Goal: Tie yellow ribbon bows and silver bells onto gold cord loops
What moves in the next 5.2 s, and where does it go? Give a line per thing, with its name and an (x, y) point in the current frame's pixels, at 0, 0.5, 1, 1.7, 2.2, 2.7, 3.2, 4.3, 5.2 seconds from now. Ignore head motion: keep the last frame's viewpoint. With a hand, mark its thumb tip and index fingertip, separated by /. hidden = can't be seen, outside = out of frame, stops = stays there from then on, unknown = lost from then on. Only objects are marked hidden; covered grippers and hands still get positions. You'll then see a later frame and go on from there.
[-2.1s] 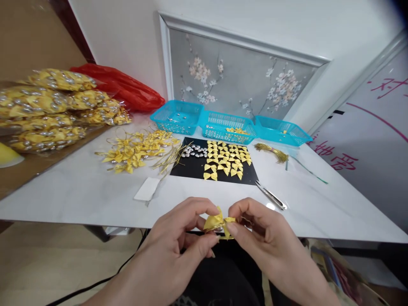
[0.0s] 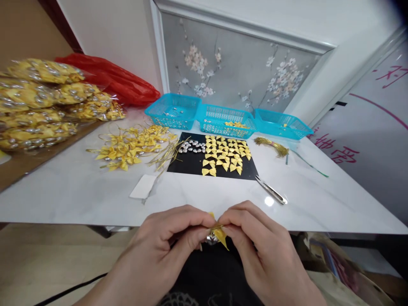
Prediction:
yellow ribbon bow with silver bell and gold cord loop: (217, 233) (215, 231) (212, 230) (209, 223) (204, 221) (207, 222) (211, 228) (207, 223) (210, 227)
left hand: (204, 222)/(219, 232) (202, 227)/(212, 235) (199, 223)/(209, 229) (194, 220)/(206, 233) (191, 221)/(199, 225) (200, 222)/(203, 227) (204, 228)/(205, 237) (198, 224)/(203, 229) (205, 230)/(206, 234)
right hand: (229, 225)/(217, 231) (230, 224)/(220, 233) (235, 229)/(215, 230) (259, 221)/(241, 208) (253, 233)/(257, 266) (234, 207)/(223, 209) (264, 167)/(259, 175) (230, 237)/(213, 235) (228, 231)/(214, 235)

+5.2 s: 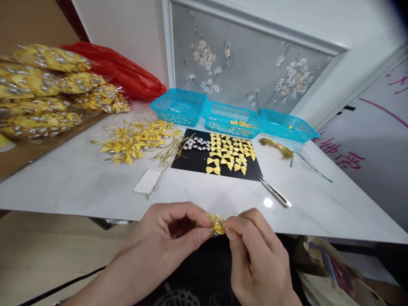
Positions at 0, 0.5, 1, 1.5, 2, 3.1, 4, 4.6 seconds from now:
yellow ribbon bow with silver bell and gold cord loop: (217, 225) (215, 226) (213, 227) (215, 234) (214, 233) (207, 236) (205, 238) (209, 237)
thin sewing needle: hidden hidden hidden (232, 210) hidden (211, 215) (212, 219) hidden
left hand: (212, 228)/(213, 232) (210, 228)/(214, 238) (215, 231)/(209, 238) (212, 234)/(208, 238) (204, 233)/(205, 232) (207, 229)/(204, 233) (205, 229)/(204, 235) (208, 232)/(203, 242)
right hand: (235, 231)/(221, 234) (232, 232)/(217, 233) (226, 230)/(214, 234) (244, 230)/(230, 227) (225, 225)/(216, 235) (225, 232)/(206, 229) (220, 233)/(206, 232) (226, 230)/(208, 229)

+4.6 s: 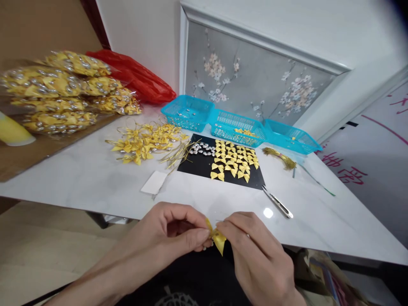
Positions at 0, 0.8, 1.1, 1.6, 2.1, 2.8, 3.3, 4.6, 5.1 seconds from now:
yellow ribbon bow with silver bell and gold cord loop: (216, 237) (215, 237) (216, 235) (215, 233) (216, 234) (215, 230) (215, 225) stops
left hand: (215, 233)/(211, 242) (212, 239)/(213, 240) (213, 235)/(215, 244) (215, 232)/(215, 232) (213, 231)/(211, 232) (212, 226)/(210, 230) (209, 221)/(213, 231) (204, 223)/(218, 233) (206, 222)/(218, 233)
right hand: (232, 233)/(216, 230) (229, 236)/(215, 233) (226, 235)/(216, 235) (223, 236)/(215, 235) (229, 236)/(216, 233) (230, 232)/(219, 236) (230, 230)/(218, 235) (228, 229)/(219, 232) (228, 228)/(219, 231)

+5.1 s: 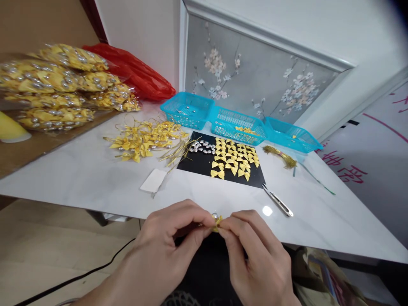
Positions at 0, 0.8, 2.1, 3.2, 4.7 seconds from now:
yellow ribbon bow with silver bell and gold cord loop: (217, 223) (216, 222) (215, 224) (218, 212) (222, 217)
left hand: (206, 221)/(218, 232) (204, 222)/(218, 237) (211, 222)/(212, 228) (212, 214)/(213, 214) (216, 218)/(213, 216)
right hand: (229, 227)/(219, 231) (230, 227)/(219, 232) (245, 219)/(234, 215) (248, 229)/(238, 229) (243, 224)/(229, 228)

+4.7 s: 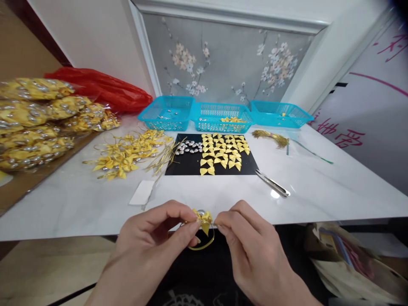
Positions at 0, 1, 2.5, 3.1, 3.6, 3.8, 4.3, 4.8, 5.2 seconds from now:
thin sewing needle: hidden hidden hidden (219, 222) hidden hidden hidden (211, 207) (212, 206)
left hand: (198, 223)/(195, 222) (197, 226)/(197, 232) (200, 230)/(203, 242) (199, 225)/(200, 226) (195, 219)/(195, 222) (196, 218)/(196, 220) (202, 218)/(198, 219) (202, 217)/(195, 221) (199, 221)/(197, 225)
right hand: (227, 223)/(213, 230) (233, 231)/(220, 240) (220, 225)/(212, 228) (234, 220)/(225, 232) (211, 224)/(208, 226) (215, 222)/(210, 230) (221, 221)/(208, 226) (218, 225)/(205, 231) (219, 224)/(205, 225)

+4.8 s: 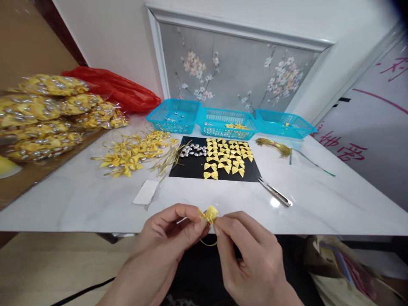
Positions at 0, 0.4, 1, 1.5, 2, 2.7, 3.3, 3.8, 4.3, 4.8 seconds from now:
yellow ribbon bow with silver bell and gold cord loop: (210, 215) (210, 218) (209, 222) (207, 227) stops
left hand: (210, 219)/(203, 222) (205, 223)/(204, 227) (206, 222)/(203, 221) (211, 225)/(205, 228) (206, 220)/(208, 223) (206, 227)/(205, 234) (208, 222)/(208, 231) (205, 224)/(207, 225) stops
right hand: (224, 228)/(211, 233) (225, 227)/(212, 228) (222, 229)/(212, 221) (218, 232)/(208, 225) (218, 233)/(210, 224) (218, 231)/(211, 225) (219, 233)/(211, 225) (219, 230)/(212, 222) (219, 229)/(212, 223) (223, 227)/(215, 225)

